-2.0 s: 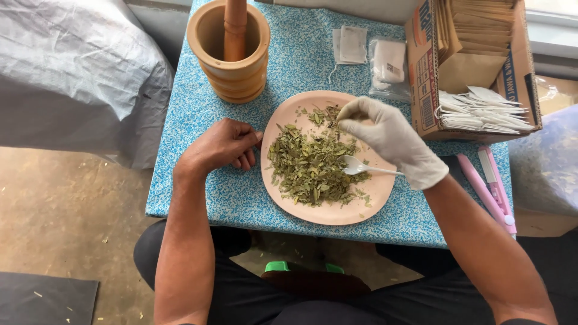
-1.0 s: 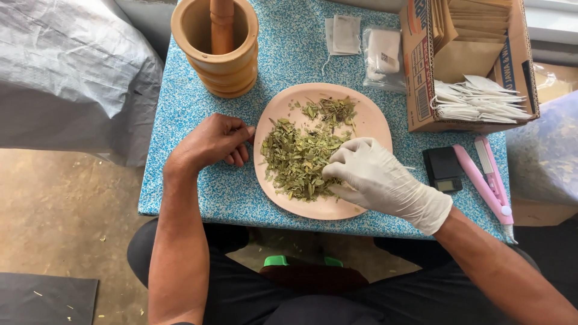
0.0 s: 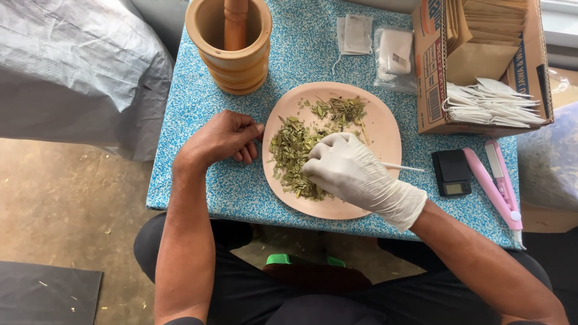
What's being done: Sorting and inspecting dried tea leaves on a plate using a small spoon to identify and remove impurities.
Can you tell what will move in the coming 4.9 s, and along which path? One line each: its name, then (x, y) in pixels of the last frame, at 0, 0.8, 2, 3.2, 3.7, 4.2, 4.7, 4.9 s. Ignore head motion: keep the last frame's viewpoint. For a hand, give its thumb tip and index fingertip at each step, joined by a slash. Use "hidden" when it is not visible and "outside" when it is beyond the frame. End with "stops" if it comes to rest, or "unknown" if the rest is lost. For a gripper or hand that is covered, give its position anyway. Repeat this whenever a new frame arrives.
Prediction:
right hand: (307, 176)/(308, 172) (353, 138)/(332, 130) (313, 185)/(309, 190) (345, 105)/(345, 98) (347, 97)/(346, 97) (303, 121)/(292, 122) (299, 137)/(299, 136) (307, 138)/(310, 138)

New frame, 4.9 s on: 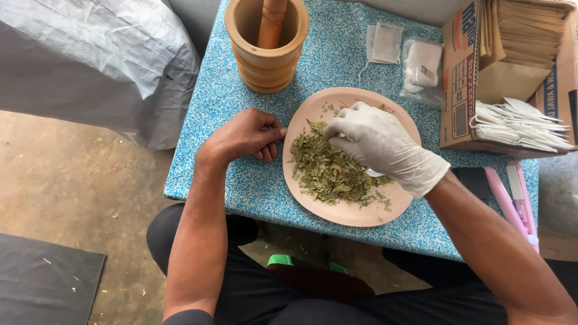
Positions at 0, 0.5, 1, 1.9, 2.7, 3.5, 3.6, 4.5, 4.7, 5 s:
right hand: (331, 142)/(333, 142) (348, 146)/(343, 147) (372, 113)/(369, 112) (340, 186)/(351, 174) (361, 163)/(356, 165) (381, 113)/(377, 95) (389, 119)/(381, 88) (351, 167)/(356, 165) (351, 168)/(357, 166) (357, 156)/(355, 158)

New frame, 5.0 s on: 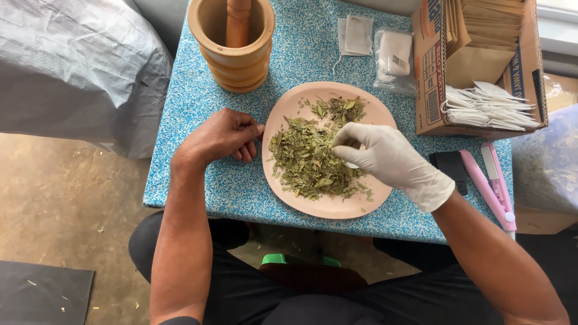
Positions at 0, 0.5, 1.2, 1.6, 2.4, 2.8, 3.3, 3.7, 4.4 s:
left hand: (264, 130)/(262, 142) (264, 129)/(262, 141) (267, 124)/(264, 138) (264, 128)/(263, 139) (264, 128)/(263, 137) (264, 127)/(263, 137) (264, 126)/(263, 139) (270, 128)/(268, 141) (276, 129)/(271, 145)
right hand: (334, 150)/(332, 151) (350, 102)/(349, 99) (351, 138)/(348, 140) (332, 157)/(337, 155) (335, 152)/(337, 151) (351, 126)/(339, 119) (345, 95)/(340, 93) (377, 150)/(377, 147) (372, 164)/(378, 157)

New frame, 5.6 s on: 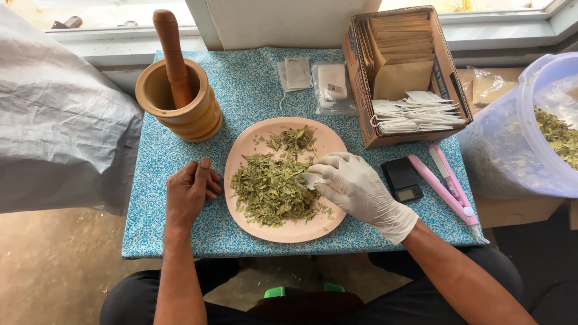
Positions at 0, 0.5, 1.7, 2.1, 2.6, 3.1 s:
left hand: (204, 158)/(213, 185) (201, 161)/(202, 155) (250, 128)/(257, 123) (215, 141)/(230, 133) (202, 144)/(221, 137) (206, 144)/(219, 137)
right hand: (315, 185)/(309, 170) (324, 176)/(323, 171) (329, 166)/(326, 157) (320, 143)/(317, 140) (299, 97)/(298, 83) (301, 78)/(301, 79)

